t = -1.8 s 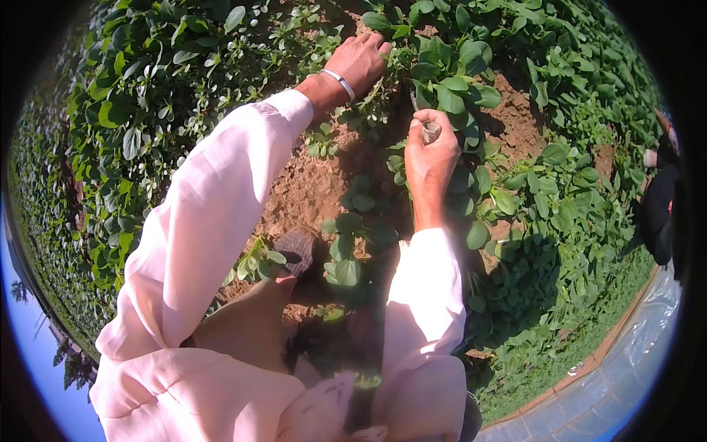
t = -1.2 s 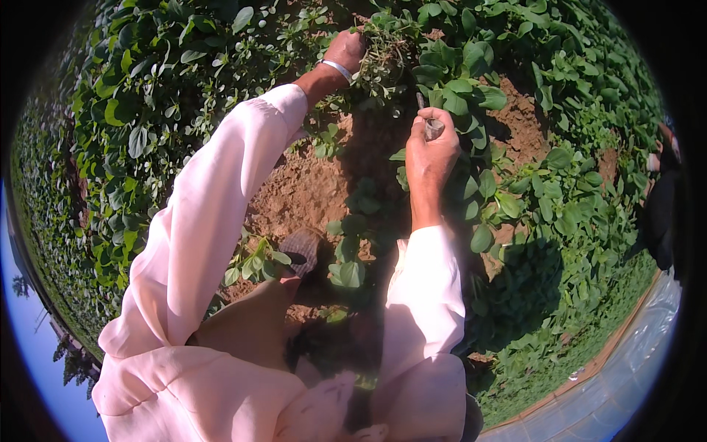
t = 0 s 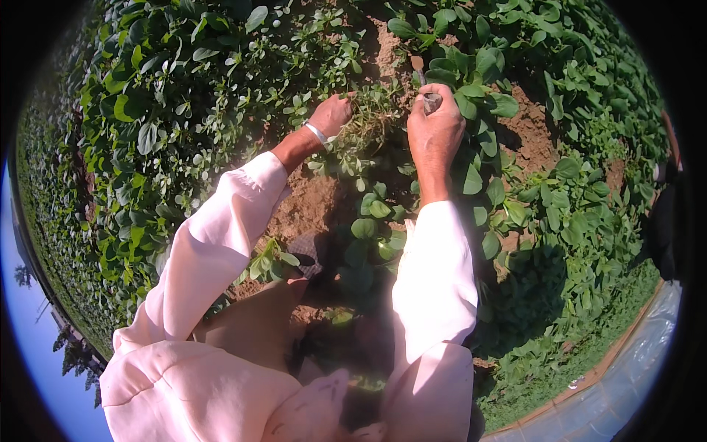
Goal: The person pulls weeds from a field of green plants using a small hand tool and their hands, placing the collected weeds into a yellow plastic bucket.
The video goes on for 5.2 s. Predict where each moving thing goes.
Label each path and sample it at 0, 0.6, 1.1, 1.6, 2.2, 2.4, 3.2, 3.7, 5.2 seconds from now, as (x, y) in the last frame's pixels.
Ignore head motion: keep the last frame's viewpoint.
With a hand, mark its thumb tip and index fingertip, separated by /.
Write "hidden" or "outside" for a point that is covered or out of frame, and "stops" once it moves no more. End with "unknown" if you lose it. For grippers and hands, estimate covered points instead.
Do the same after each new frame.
small metal weeding tool: (422, 81) (423, 55) (416, 48) (412, 49) (385, 129) (407, 130) (358, 136) (355, 126) (370, 130)
large bunch of weeds with roots: (370, 119) (375, 128) (381, 131) (381, 132) (316, 159) (335, 145) (300, 130) (315, 114) (320, 102)
left hand: (346, 112)/(353, 104) (349, 119)/(365, 95) (359, 123)/(372, 99) (361, 121)/(370, 99) (307, 142)/(303, 141) (319, 140)/(314, 142) (289, 116)/(301, 102) (313, 89)/(323, 83) (313, 75)/(334, 66)
right hand: (420, 102)/(425, 96) (422, 76)/(425, 70) (419, 67)/(421, 56) (411, 76)/(413, 60) (399, 162)/(402, 155) (410, 164)/(413, 163) (367, 168)/(369, 158) (358, 152)/(360, 138) (375, 151)/(378, 147)

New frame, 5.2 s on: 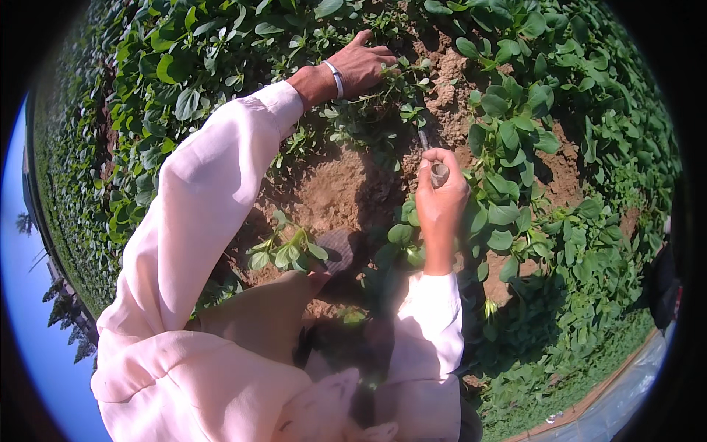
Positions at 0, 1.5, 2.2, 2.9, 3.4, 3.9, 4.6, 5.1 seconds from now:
small metal weeding tool: (424, 140) (372, 134) (363, 103) (354, 115) (341, 98) (361, 90) (374, 195) (373, 190)
large bunch of weeds with roots: (373, 102) (284, 114) (321, 102) (311, 106) (289, 131) (302, 91) (306, 177) (340, 144)
left hand: (371, 74)/(393, 69) (258, 107)/(265, 91) (313, 75)/(330, 57) (284, 99)/(304, 81) (275, 120)/(271, 106) (275, 69)/(280, 58) (278, 173)/(301, 156) (314, 133)/(334, 124)
right hand: (426, 162)/(429, 159) (375, 173)/(379, 165) (358, 120)/(361, 108) (360, 141)/(360, 131) (350, 128)/(352, 119) (366, 116)/(370, 110) (382, 228)/(384, 220) (373, 217)/(377, 211)

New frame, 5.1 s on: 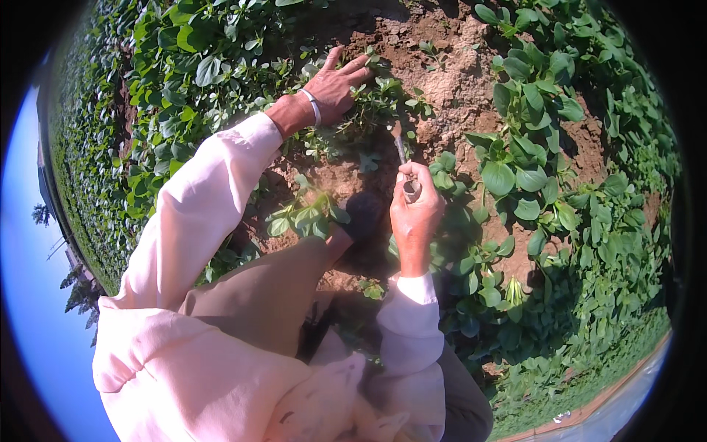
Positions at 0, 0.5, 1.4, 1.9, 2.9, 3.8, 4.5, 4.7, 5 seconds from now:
small metal weeding tool: (401, 150) (392, 128) (463, 213) (449, 340) (450, 329) (456, 295) hidden (522, 423) (470, 232)
large bunch of weeds with roots: (367, 108) (363, 103) (337, 31) hidden hidden hidden hidden hidden hidden
left hand: (340, 97)/(361, 89) (335, 104)/(361, 81) (329, 28)/(337, 18) outside (245, 163)/(251, 158) (242, 256)/(247, 249) (237, 221)/(241, 214) (225, 191)/(230, 183) (288, 127)/(297, 115)
right hand: (401, 178)/(405, 171) (390, 158)/(394, 148) (431, 237)/(447, 241) (409, 338)/(422, 342) (433, 326)/(439, 326) (437, 311)/(447, 311) unknown

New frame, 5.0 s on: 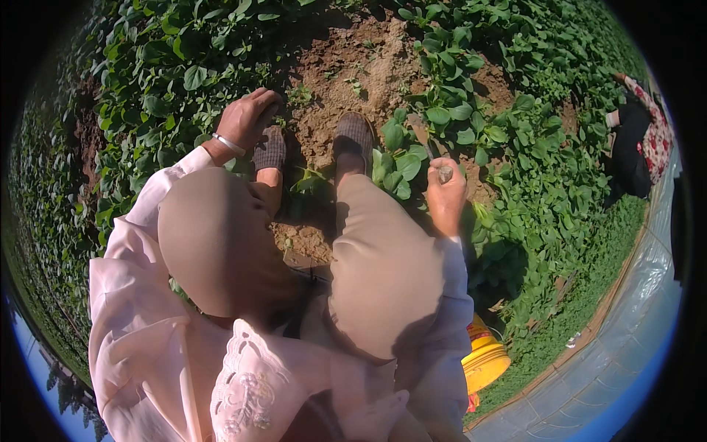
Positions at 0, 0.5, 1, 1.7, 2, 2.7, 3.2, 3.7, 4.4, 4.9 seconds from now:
small metal weeding tool: (429, 149) (424, 143) (419, 153) (433, 182) (420, 149) (385, 102) (318, 114) (323, 109) (292, 108) (294, 116)
small bunch of leafy weeds: hidden hidden hidden hidden hidden (353, 119) (301, 100) (240, 85) (254, 106) (253, 115)
left hand: (272, 110)/(276, 102) (363, 98)/(367, 93) (219, 179)/(224, 176) (223, 140)/(227, 138) (272, 120)/(274, 116) (338, 127)/(337, 119) (296, 113)/(291, 96) (235, 91)/(239, 88) (252, 109)/(250, 107) (239, 125)/(246, 105)
right hand: (432, 171)/(434, 166) (413, 158)/(414, 156) (419, 176)/(422, 171) (433, 200)/(435, 196) (417, 160)/(419, 159) (396, 123)/(396, 120) (333, 132)/(329, 121) (344, 131)/(338, 119) (308, 128)/(300, 117) (318, 132)/(309, 121)

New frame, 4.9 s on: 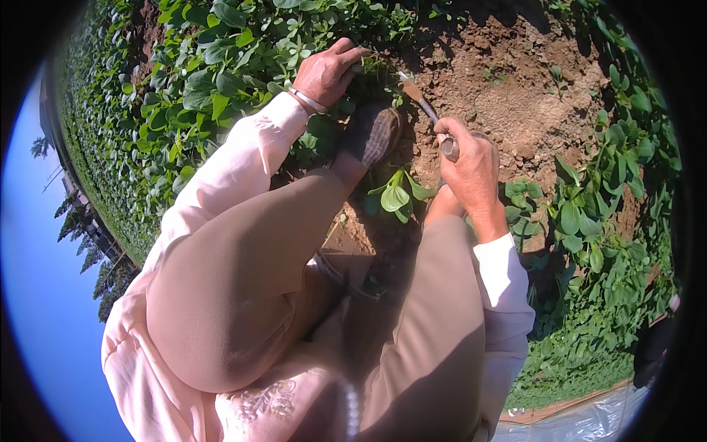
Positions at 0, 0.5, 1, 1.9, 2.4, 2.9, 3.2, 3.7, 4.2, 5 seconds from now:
small metal weeding tool: (428, 109) (452, 96) (469, 84) (485, 59) (501, 119) (496, 32) (488, 14) (494, 21) (501, 28) (476, 21)
small bunch of leafy weeds: (373, 66) (379, 38) (393, 24) (464, 16) (571, 94) outside outside outside outside outside
left hand: (350, 71)/(369, 51) (376, 54)/(376, 33) (378, 40)/(392, 16) (447, 19)/(470, 8) (543, 91)/(546, 89) outside outside outside outside outside
right hand: (445, 148)/(442, 130) (460, 134)/(464, 123) (473, 126)/(479, 112) (483, 93)/(491, 77) (497, 125)/(502, 115) (500, 68)/(504, 62) (489, 40)/(493, 29) (495, 48)/(500, 41) (503, 52)/(508, 46) (483, 49)/(487, 42)

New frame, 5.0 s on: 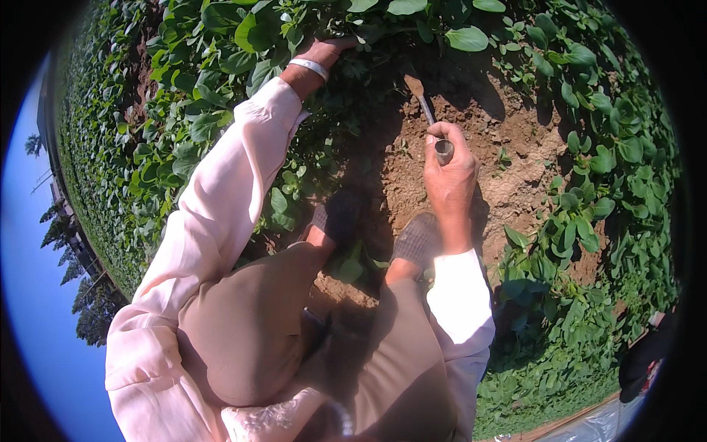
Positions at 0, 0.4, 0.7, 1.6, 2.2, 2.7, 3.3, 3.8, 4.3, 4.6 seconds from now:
small metal weeding tool: (426, 110) (405, 63) (414, 73) (417, 81) (390, 96) (387, 146) (391, 146) (380, 149) (402, 167) (388, 179)
small bunch of leafy weeds: (359, 35) (369, 32) (356, 18) (335, 20) (327, 43) (364, 88) (312, 56) (366, 104) (321, 70) (293, 82)
left hand: (344, 45)/(352, 43) (365, 52)/(351, 34) (350, 33)/(340, 23) (332, 33)/(326, 27) (319, 59)/(317, 46) (343, 97)/(345, 79) (303, 69)/(308, 68) (346, 116)/(364, 99) (323, 99)/(332, 79) (297, 90)/(299, 77)
right hand: (430, 139)/(434, 132) (418, 93)/(420, 84) (418, 100)/(420, 91) (422, 103)/(426, 100) (401, 114)/(401, 110) (395, 171)/(396, 161) (395, 174)/(397, 165) (383, 169)/(385, 162) (413, 199)/(416, 192) (405, 216)/(401, 200)

